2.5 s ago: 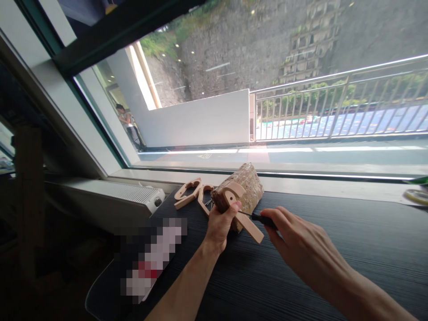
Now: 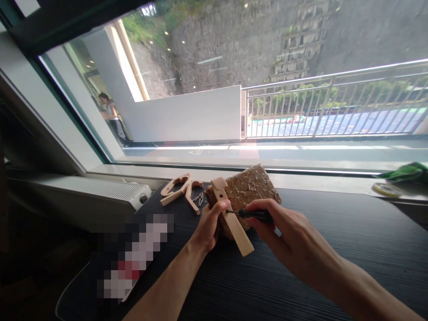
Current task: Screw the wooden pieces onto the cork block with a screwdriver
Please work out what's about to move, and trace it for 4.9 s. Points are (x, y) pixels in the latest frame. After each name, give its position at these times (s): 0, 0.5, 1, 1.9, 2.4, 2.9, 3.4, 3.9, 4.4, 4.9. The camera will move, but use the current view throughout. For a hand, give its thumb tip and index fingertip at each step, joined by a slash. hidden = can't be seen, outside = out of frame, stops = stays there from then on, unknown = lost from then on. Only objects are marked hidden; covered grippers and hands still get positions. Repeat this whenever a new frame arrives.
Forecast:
cork block: (249, 194) (250, 198) (245, 200) (238, 201) stops
black-handled screwdriver: (253, 213) (251, 218) (237, 212) (232, 215) (235, 213) (248, 207) (229, 216) (240, 205) (242, 203) (234, 211)
right hand: (254, 222)/(249, 214) (253, 227)/(245, 222) (252, 211)/(243, 215) (243, 217)/(244, 225) (242, 212)/(241, 213) (245, 207)/(247, 210) (240, 213)/(242, 223) (245, 207)/(243, 205) (239, 203)/(250, 209) (247, 208)/(246, 218)

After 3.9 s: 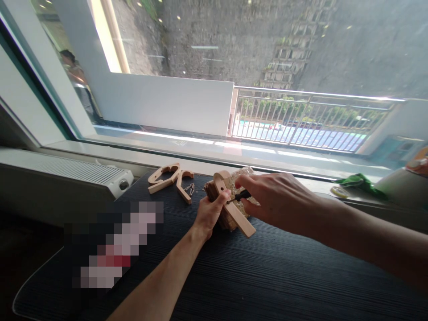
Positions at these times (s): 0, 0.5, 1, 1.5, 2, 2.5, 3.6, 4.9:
right hand: (247, 196)/(244, 195) (242, 193)/(250, 199) (248, 198)/(246, 206) (248, 198)/(256, 203) (246, 200)/(252, 209) (251, 202)/(248, 204) (246, 199)/(248, 207) (250, 200)/(254, 204)

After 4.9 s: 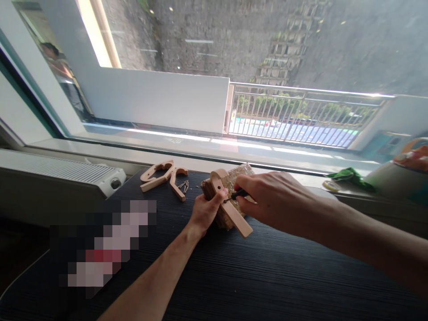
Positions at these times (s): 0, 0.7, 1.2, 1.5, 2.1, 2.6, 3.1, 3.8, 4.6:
right hand: (242, 195)/(246, 199) (238, 189)/(246, 194) (241, 193)/(237, 201) (241, 192)/(248, 198) (241, 193)/(244, 201) (248, 195)/(246, 197) (240, 190)/(249, 198) (244, 187)/(250, 195) (237, 177)/(244, 186)

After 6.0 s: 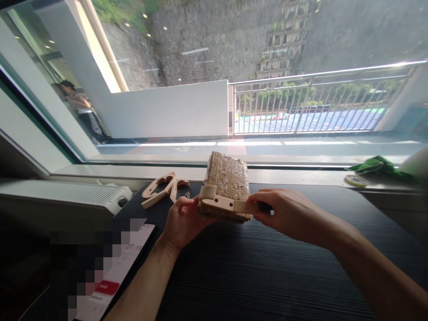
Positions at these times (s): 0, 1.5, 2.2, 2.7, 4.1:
cork block: (226, 185) (239, 228) (240, 235) (243, 234) (243, 234)
black-handled screwdriver: (264, 207) (264, 209) (264, 220) (276, 207) (282, 189)
wooden hook: (224, 203) (243, 246) (241, 253) stops
wooden hook: (175, 191) (175, 191) (175, 191) (175, 191) (228, 184)
left hand: (199, 199)/(213, 194) (228, 213)/(217, 198) (220, 216)/(213, 200) (162, 188)/(158, 193) (227, 185)/(227, 185)
right hand: (255, 211)/(251, 213) (254, 213)/(253, 194) (252, 230)/(245, 205) (278, 214)/(275, 216) (265, 188)/(257, 183)

